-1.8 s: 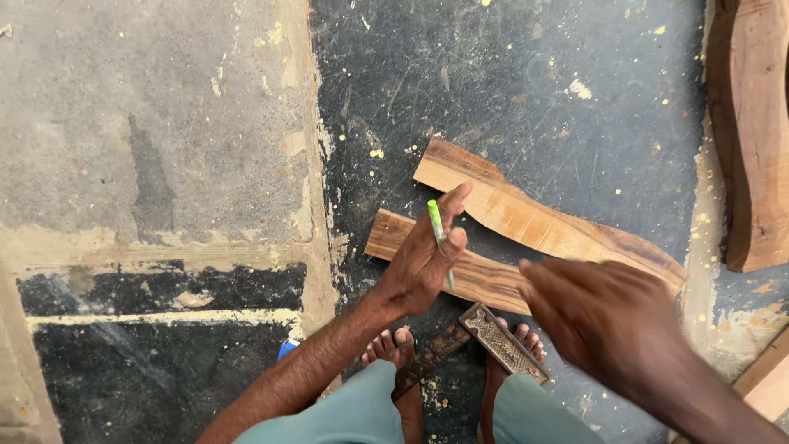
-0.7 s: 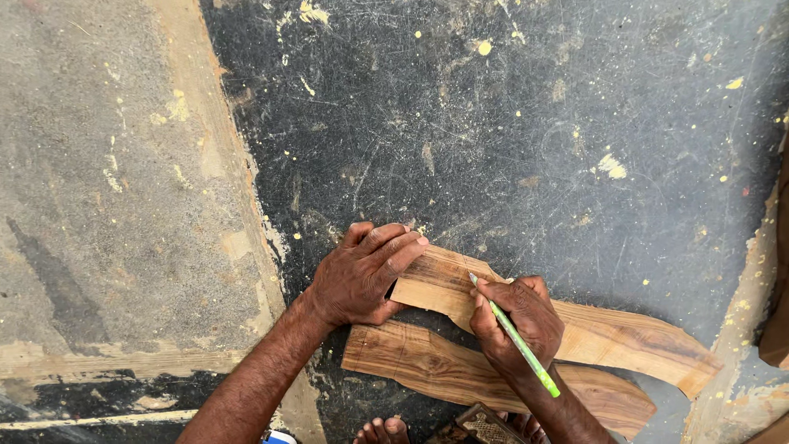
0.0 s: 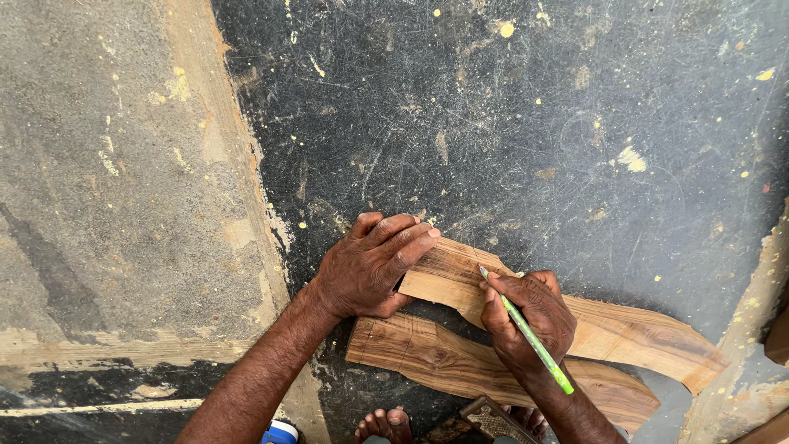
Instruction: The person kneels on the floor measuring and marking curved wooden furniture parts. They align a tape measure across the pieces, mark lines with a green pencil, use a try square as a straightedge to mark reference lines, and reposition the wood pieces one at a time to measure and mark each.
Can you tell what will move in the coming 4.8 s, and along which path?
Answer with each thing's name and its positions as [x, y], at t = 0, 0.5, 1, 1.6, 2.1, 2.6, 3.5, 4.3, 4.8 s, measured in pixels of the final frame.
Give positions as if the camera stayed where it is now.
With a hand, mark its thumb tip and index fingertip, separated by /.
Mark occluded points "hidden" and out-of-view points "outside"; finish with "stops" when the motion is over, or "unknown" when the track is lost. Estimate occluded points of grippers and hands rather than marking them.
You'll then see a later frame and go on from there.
green pencil: [526, 329] [501, 312] [479, 306] [516, 345] [517, 414] [491, 271] [493, 273] [484, 329] [505, 286]
metal try square: [481, 418] [481, 418] [481, 418] [481, 418] [466, 399] [433, 293] [438, 296] [443, 293] [443, 288]
light curved wood piece: [565, 323] [559, 314] [544, 313] [541, 319] [567, 337] stops
left hand: [410, 297]/[435, 238] [409, 294]/[435, 224] [401, 292]/[424, 222] [390, 290]/[414, 227] [372, 297]/[399, 240] [440, 275]/[439, 222] [450, 248]/[449, 221] [460, 243]/[460, 218] [460, 240]/[460, 214]
right hand: [487, 287]/[490, 279] [463, 277]/[464, 267] [438, 268]/[440, 263] [466, 319]/[469, 300] [496, 421]/[518, 383] [474, 275]/[483, 234] [477, 270]/[485, 241] [467, 311]/[468, 299] [480, 280]/[478, 267]

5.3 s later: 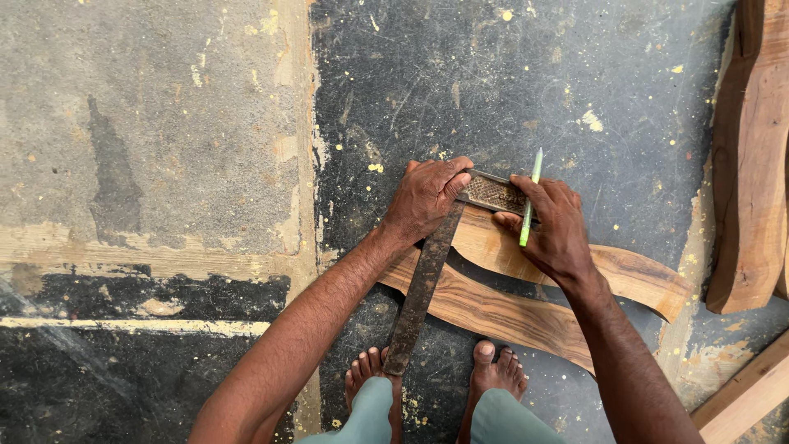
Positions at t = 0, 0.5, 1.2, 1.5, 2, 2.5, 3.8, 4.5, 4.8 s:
green pencil: [531, 197] [525, 201] [524, 195] [523, 194] [477, 185] [484, 165] [508, 172] [696, 248] [654, 247]
metal try square: [454, 216] [441, 216] [441, 218] [442, 217] [440, 220] [443, 220] [448, 220] [402, 367] [402, 371]
light curved wood piece: [561, 264] [561, 264] [561, 264] [561, 264] [561, 264] [561, 264] [561, 264] [548, 246] [488, 244]
left hand: [467, 179]/[469, 163] [440, 245]/[425, 214] [428, 236]/[416, 207] [435, 240]/[428, 212] [432, 241]/[440, 213] [438, 247]/[443, 209] [437, 243]/[448, 205] [376, 359]/[384, 347] [365, 334]/[361, 323]
right hand: [497, 220]/[518, 177] [495, 216]/[506, 180] [490, 216]/[503, 177] [491, 215]/[503, 176] [446, 210]/[464, 170] [466, 183]/[465, 188] [488, 209]/[493, 161] [638, 282]/[679, 235] [634, 271]/[636, 236]

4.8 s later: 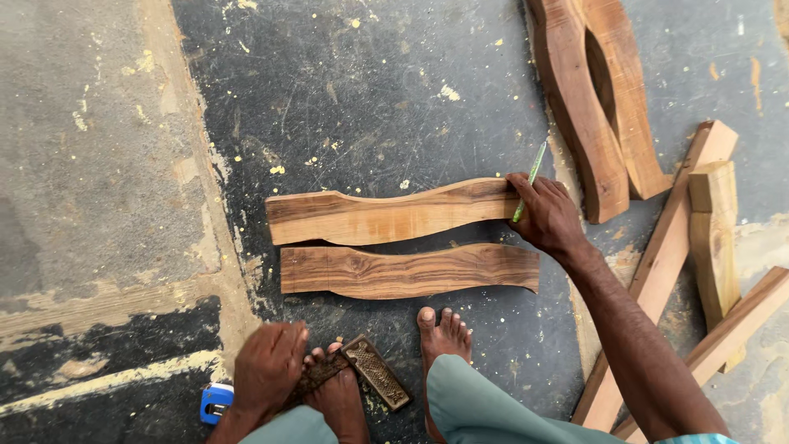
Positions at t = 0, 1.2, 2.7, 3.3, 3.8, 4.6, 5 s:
green pencil: [530, 181] [457, 207] [482, 203] [507, 190] [618, 314] [364, 254] [490, 174]
blue tape measure: [217, 403] [217, 403] [217, 403] [217, 403] [257, 358] [334, 271] [370, 203]
light curved wood piece: [401, 218] [361, 193] [366, 191] [367, 184] [351, 196] stops
left hand: [307, 335]/[301, 326] [272, 244]/[268, 194] [262, 252]/[264, 201] [266, 241]/[262, 193] [244, 391]/[220, 381] [340, 273]/[345, 219] [369, 214]/[384, 168]
right hand: [524, 206]/[514, 176] [431, 195]/[430, 188] [453, 188]/[451, 185] [482, 182]/[480, 174] [518, 280]/[474, 273] [357, 268]/[341, 266] [460, 191]/[460, 186]

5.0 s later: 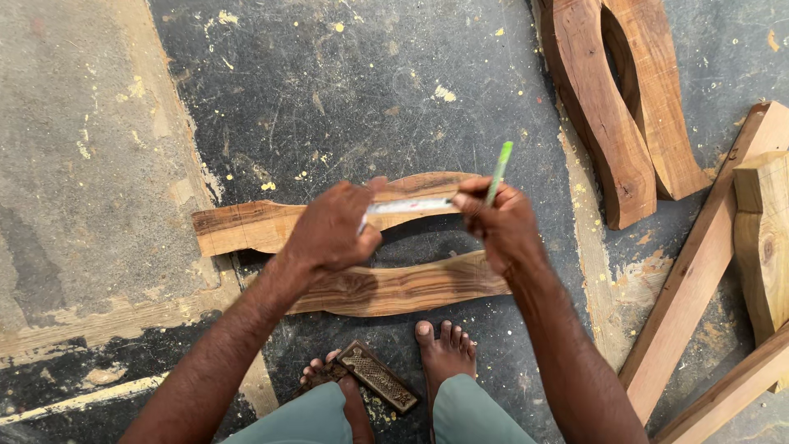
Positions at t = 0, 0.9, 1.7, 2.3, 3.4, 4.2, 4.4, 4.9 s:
green pencil: [496, 183] [390, 234] [460, 162] [475, 155] [472, 152] [477, 180] [476, 174] [494, 155]
blue tape measure: [364, 220] [388, 261] [469, 178] [481, 171] [479, 170] [484, 201] [485, 198] [478, 203]
left hand: [365, 229]/[379, 181] [355, 232]/[356, 230] [180, 219]/[182, 215] [196, 216]/[196, 215] [195, 215]/[196, 219] [218, 221]/[204, 212] [400, 281]/[374, 302] [452, 188]/[464, 197]
right hand: [462, 202]/[463, 196] [378, 256]/[371, 245] [441, 179]/[463, 172] [456, 174]/[478, 164] [455, 171]/[477, 164] [461, 206]/[480, 184] [460, 203]/[484, 191] [482, 156]/[497, 174]

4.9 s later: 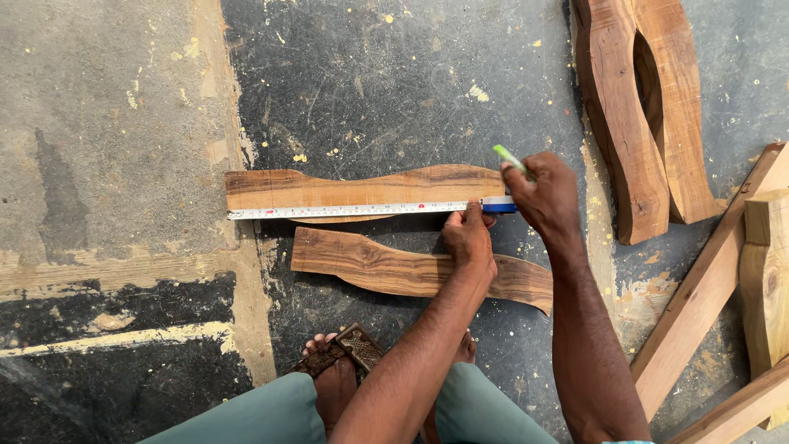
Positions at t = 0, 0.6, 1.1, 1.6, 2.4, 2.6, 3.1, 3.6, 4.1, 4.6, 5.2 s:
green pencil: [517, 164] [506, 206] [503, 204] [505, 202] [550, 197] [526, 200] [524, 198] [524, 197] [527, 193] [528, 195] [554, 184]
blue tape measure: [498, 205] [492, 207] [489, 207] [488, 208] [341, 201] [347, 206] [388, 205] [395, 202] [396, 202] [386, 202] [384, 207]
left hand: [473, 190]/[483, 201] [472, 194]/[483, 205] [471, 199]/[482, 202] [471, 198]/[484, 203] [366, 203]/[344, 212] [371, 208]/[347, 217] [412, 203]/[384, 214] [422, 203]/[389, 221] [420, 203]/[388, 220] [417, 203]/[382, 217] [416, 200]/[378, 208]
right hand: [506, 163]/[518, 183] [486, 206]/[482, 196] [480, 204]/[480, 196] [486, 203]/[482, 196] [521, 191]/[525, 176] [498, 192]/[504, 186] [497, 185]/[499, 182] [498, 186]/[500, 182] [500, 189]/[500, 183] [501, 188]/[500, 182] [525, 177]/[521, 184]

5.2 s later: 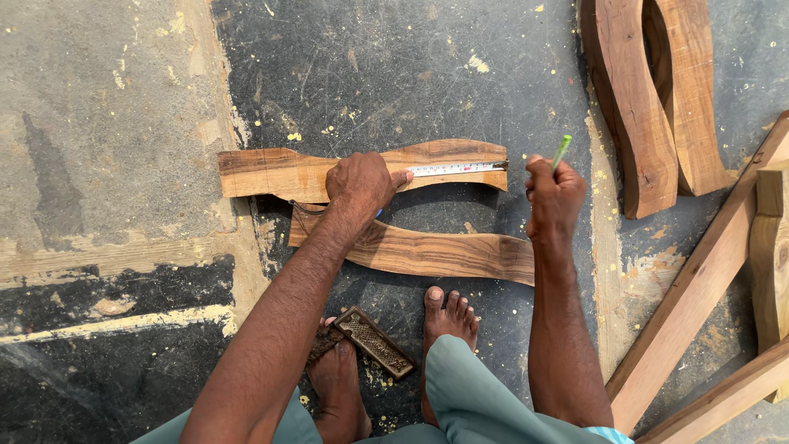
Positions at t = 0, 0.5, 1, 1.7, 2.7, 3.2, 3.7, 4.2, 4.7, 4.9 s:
green pencil: [557, 158] [488, 187] [478, 195] [475, 193] [493, 268] [406, 327] [419, 266] [425, 228] stops
metal try square: [349, 332] [349, 332] [349, 332] [349, 332] [349, 332] [352, 330] [347, 204] [383, 146] [379, 141] [379, 141]
blue tape measure: [381, 185] [383, 179] [384, 179] [384, 179] [257, 270] [194, 315] stops
left hand: [415, 178]/[376, 187] [418, 177]/[379, 190] [418, 175]/[381, 187] [420, 177]/[381, 186] [270, 248]/[248, 228] [287, 298]/[279, 284] [359, 194]/[359, 190] [420, 157]/[408, 118] [418, 195]/[406, 156] [419, 195]/[406, 154]
right hand: [527, 151]/[524, 159] [460, 176]/[454, 165] [442, 177]/[438, 170] [437, 176]/[438, 172] [473, 247]/[466, 234] [393, 355]/[396, 305] [385, 273]/[411, 232] [415, 211]/[423, 199] [417, 206]/[423, 193] [420, 204]/[422, 193]

